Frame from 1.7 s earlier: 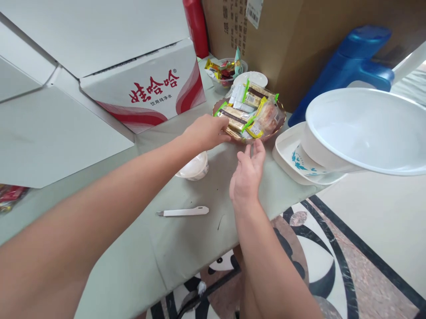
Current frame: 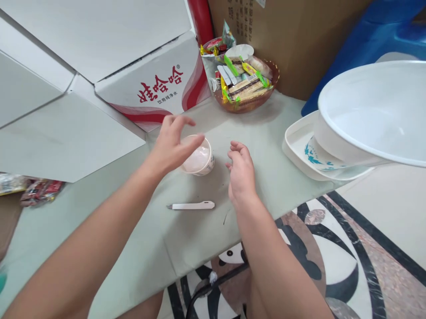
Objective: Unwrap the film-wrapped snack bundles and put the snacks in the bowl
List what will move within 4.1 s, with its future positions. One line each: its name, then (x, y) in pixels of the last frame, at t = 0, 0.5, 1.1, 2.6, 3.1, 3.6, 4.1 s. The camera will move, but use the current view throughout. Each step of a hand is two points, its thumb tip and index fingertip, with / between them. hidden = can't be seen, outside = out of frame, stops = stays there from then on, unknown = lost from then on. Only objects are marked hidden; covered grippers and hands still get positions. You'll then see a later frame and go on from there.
film-covered paper cup with blue print: (199, 158) (229, 137) (249, 107) (226, 119) stops
white plastic bowl: (371, 115) (371, 115) (371, 115) hidden hidden (340, 156) (315, 98)
left hand: (199, 140)/(197, 126) (231, 154)/(216, 130) (258, 118)/(238, 105) (91, 265)/(107, 258) (75, 268)/(75, 261) (96, 253)/(99, 250) (105, 247)/(108, 245)
right hand: (230, 152)/(230, 143) (234, 148)/(246, 136) (242, 148)/(252, 135) (119, 244)/(136, 227) (131, 250)/(141, 231) (329, 172)/(376, 123) (312, 164)/(321, 173)

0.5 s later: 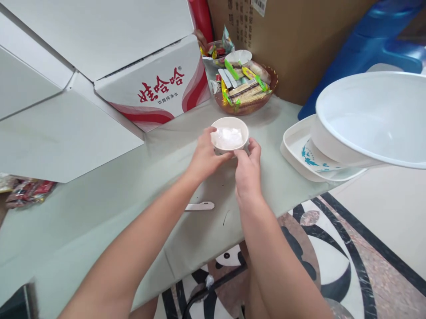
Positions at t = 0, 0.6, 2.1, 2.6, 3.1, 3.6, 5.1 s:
film-covered paper cup with blue print: (230, 138) (250, 111) (227, 122) stops
white plastic bowl: (369, 121) (369, 121) hidden hidden (335, 160) (315, 104) (86, 210)
left hand: (231, 155)/(217, 132) (258, 121)/(238, 108) (86, 268)/(103, 261) (67, 273)/(68, 265) (92, 256)/(94, 253) (102, 249)/(104, 247) (86, 259)/(88, 255)
right hand: (235, 150)/(246, 138) (243, 149)/(252, 137) (117, 245)/(135, 228) (129, 252)/(139, 233) (328, 172)/(369, 127) (312, 164)/(320, 173) (182, 216)/(186, 205)

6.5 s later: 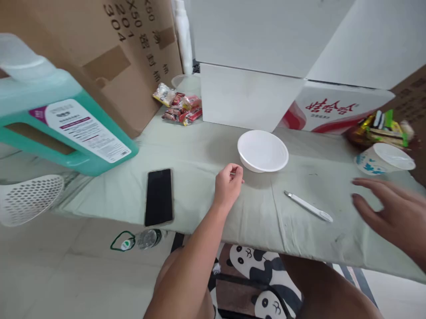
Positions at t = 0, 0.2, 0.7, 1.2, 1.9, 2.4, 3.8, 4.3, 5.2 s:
empty paper cup with blue print: hidden hidden hidden (178, 85) (179, 84) (189, 77) (247, 147) (249, 142) (249, 142)
bundle of red and yellow snack sticks: (192, 115) (192, 115) (190, 121) (194, 128) (199, 136) (199, 136) (199, 136) (199, 136) (210, 149)
clear plastic wrapping film: hidden hidden hidden hidden (199, 136) (199, 136) (199, 136) (199, 136) (210, 149)
left hand: (242, 167)/(243, 174) (218, 160)/(227, 169) (206, 163)/(213, 168) (205, 164)/(210, 170) (215, 165)/(217, 180) (212, 163)/(211, 183) (244, 158)/(239, 146) (247, 164)/(247, 160) (183, 158)/(185, 176)
right hand: (353, 197)/(352, 187) (252, 163)/(245, 158) (192, 128)/(182, 119) (197, 137)/(192, 138) (171, 94)/(178, 94) (174, 89)/(190, 94) (284, 171)/(280, 162) (272, 178)/(268, 170) (211, 166)/(216, 160)

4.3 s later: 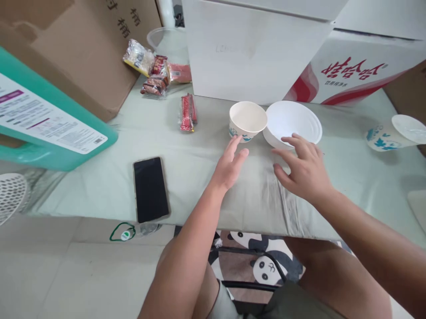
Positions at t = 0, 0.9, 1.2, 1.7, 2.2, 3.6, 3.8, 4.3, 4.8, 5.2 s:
bundle of red and yellow snack sticks: (188, 113) (203, 131) (265, 170) (274, 180) (280, 180) (275, 175) (270, 172) (261, 164) (269, 174) (276, 175)
clear plastic wrapping film: (188, 113) (203, 131) (267, 171) (276, 182) (281, 180) (276, 175) (272, 170) (263, 164) (271, 176) (288, 190)
white utility knife: (313, 187) (313, 187) (313, 187) (313, 187) (313, 187) (304, 205) (301, 207) (298, 219) (320, 183) (361, 195)
left hand: (248, 147)/(247, 142) (169, 145)/(174, 166) (242, 158)/(239, 156) (288, 184)/(276, 168) (291, 204)/(286, 181) (280, 183)/(274, 184) (279, 180)/(272, 183) (274, 169)/(258, 171) (264, 171)/(265, 175) (278, 186)/(277, 179)
right hand: (276, 161)/(271, 153) (205, 151)/(210, 144) (269, 197)/(280, 189) (286, 200)/(286, 200) (281, 194)/(290, 199) (291, 193)/(286, 199) (285, 197)/(283, 202) (277, 209)/(276, 213) (314, 184)/(314, 181) (294, 209)/(298, 191)

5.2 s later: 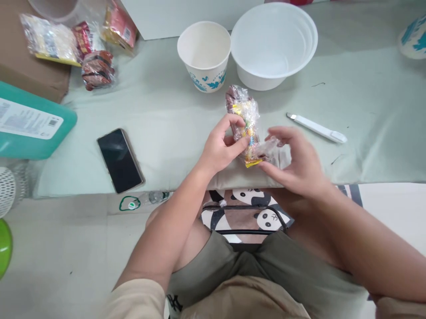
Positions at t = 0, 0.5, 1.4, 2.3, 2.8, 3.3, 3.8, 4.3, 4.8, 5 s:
bundle of red and yellow snack sticks: (244, 125) (234, 121) (251, 152) (250, 125) (247, 123) (240, 128) (252, 130) (252, 129) (252, 129) (258, 121)
clear plastic wrapping film: (256, 140) (246, 145) (253, 153) (262, 127) (255, 131) (266, 127) (269, 135) (266, 133) (246, 128) (245, 124)
left hand: (247, 138)/(243, 129) (231, 116)/(223, 112) (256, 144)/(251, 132) (257, 127)/(234, 112) (253, 127)/(237, 112) (237, 112)/(232, 107) (257, 138)/(237, 135) (246, 134)/(242, 139) (233, 104)/(224, 120) (237, 103)/(227, 120)
right hand: (261, 160)/(264, 138) (267, 165)/(257, 173) (284, 120)/(284, 132) (255, 133)/(263, 142) (249, 141)/(256, 146) (283, 115)/(287, 126) (277, 122)/(283, 133) (273, 126)/(279, 134) (276, 133)/(275, 129) (246, 140)/(256, 122)

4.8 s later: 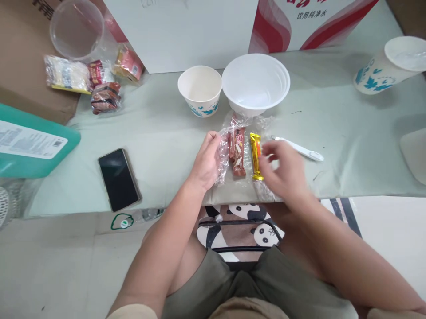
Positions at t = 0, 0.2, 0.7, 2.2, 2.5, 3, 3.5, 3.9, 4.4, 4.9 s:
white plastic bowl: (256, 84) (256, 84) (256, 84) (256, 84) (250, 86) (276, 93) stops
bundle of red and yellow snack sticks: (242, 152) (246, 145) (259, 144) hidden (263, 96) stops
clear plastic wrapping film: (236, 151) (235, 147) (239, 149) (220, 162) (216, 162) (214, 166) (219, 180) (239, 170) (230, 153) (220, 149)
left hand: (224, 132)/(218, 144) (227, 131)/(220, 144) (230, 132)/(234, 138) (189, 136)/(186, 144) (185, 137)/(182, 145) (187, 137)/(183, 147) (207, 146)/(201, 153) (177, 119)/(203, 136) (192, 120)/(199, 135) (160, 113)/(181, 136)
right hand: (263, 155)/(262, 151) (238, 160)/(246, 144) (247, 161)/(260, 135) unknown

